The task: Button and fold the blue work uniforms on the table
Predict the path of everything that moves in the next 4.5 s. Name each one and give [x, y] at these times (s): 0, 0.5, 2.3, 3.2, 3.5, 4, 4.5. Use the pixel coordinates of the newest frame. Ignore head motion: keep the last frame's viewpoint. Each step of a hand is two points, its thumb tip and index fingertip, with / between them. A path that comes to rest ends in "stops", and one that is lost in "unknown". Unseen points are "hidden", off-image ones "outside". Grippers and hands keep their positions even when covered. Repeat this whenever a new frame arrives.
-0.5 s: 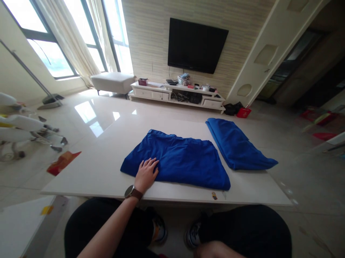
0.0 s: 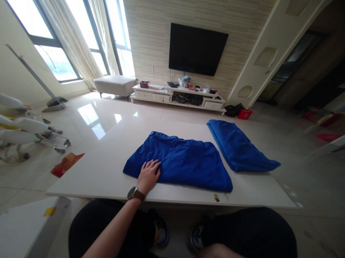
blue work jacket with reflective stripes: [179, 162] [179, 162] [236, 137] [243, 144] [243, 143] [239, 156] [221, 164]
folded blue work trousers: [239, 147] [239, 147] hidden [223, 138] [221, 138] [215, 149] [196, 145]

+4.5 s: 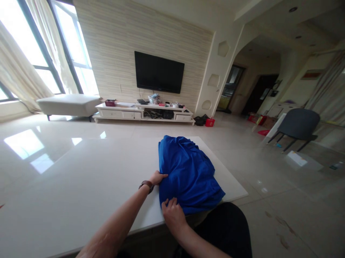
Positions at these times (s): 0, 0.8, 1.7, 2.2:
blue work jacket with reflective stripes: [188, 173] [109, 178] [98, 180] [73, 186]
folded blue work trousers: [161, 159] hidden [47, 234] [7, 253]
right hand: [170, 208]/[167, 201] [154, 203]/[151, 195] [168, 196]/[167, 187] [169, 196]/[167, 187]

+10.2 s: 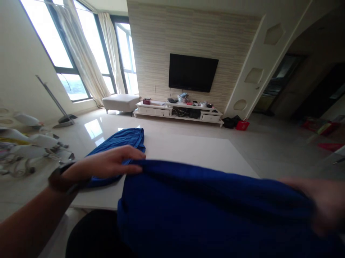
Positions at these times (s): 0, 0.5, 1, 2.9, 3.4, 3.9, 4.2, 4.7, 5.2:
blue work jacket with reflective stripes: [210, 211] [193, 53] [183, 172] hidden hidden [173, 187] [173, 188] [177, 180] [181, 168]
left hand: [140, 166]/[141, 164] [121, 11]/[126, 27] [144, 197]/[147, 199] unknown

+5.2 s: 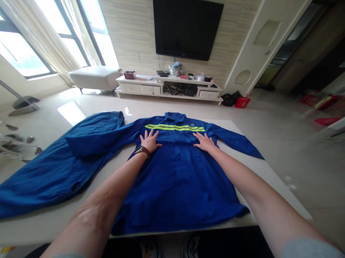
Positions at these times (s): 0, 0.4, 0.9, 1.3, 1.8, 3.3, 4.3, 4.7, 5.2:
left hand: [164, 147]/[161, 133] [150, 184]/[153, 168] [174, 214]/[176, 212] [173, 212]/[175, 210] [178, 209]/[177, 206] [179, 210]/[176, 215] [178, 207]/[172, 218] [178, 210]/[172, 221] [178, 214]/[171, 224]
right hand: [192, 146]/[192, 136] [198, 193]/[194, 182] [184, 212]/[183, 205] [181, 211]/[181, 204] [182, 199]/[182, 201] [181, 209]/[183, 205] [182, 206]/[183, 206] [184, 206]/[182, 206] [184, 209]/[182, 210]

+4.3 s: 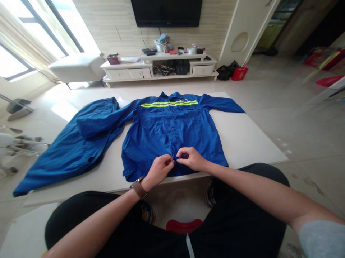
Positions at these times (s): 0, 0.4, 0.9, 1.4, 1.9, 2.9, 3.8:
left hand: [174, 161]/[171, 169] [174, 163]/[170, 170] [175, 166]/[170, 172] [175, 168]/[172, 174] [178, 171]/[172, 173] [175, 170]/[176, 173] [182, 179]/[176, 181]
right hand: [178, 160]/[178, 160] [179, 160]/[178, 160] [179, 163]/[178, 163] [179, 164]/[177, 164] [177, 164]/[177, 166] [185, 151]/[186, 153] [180, 158]/[182, 161]

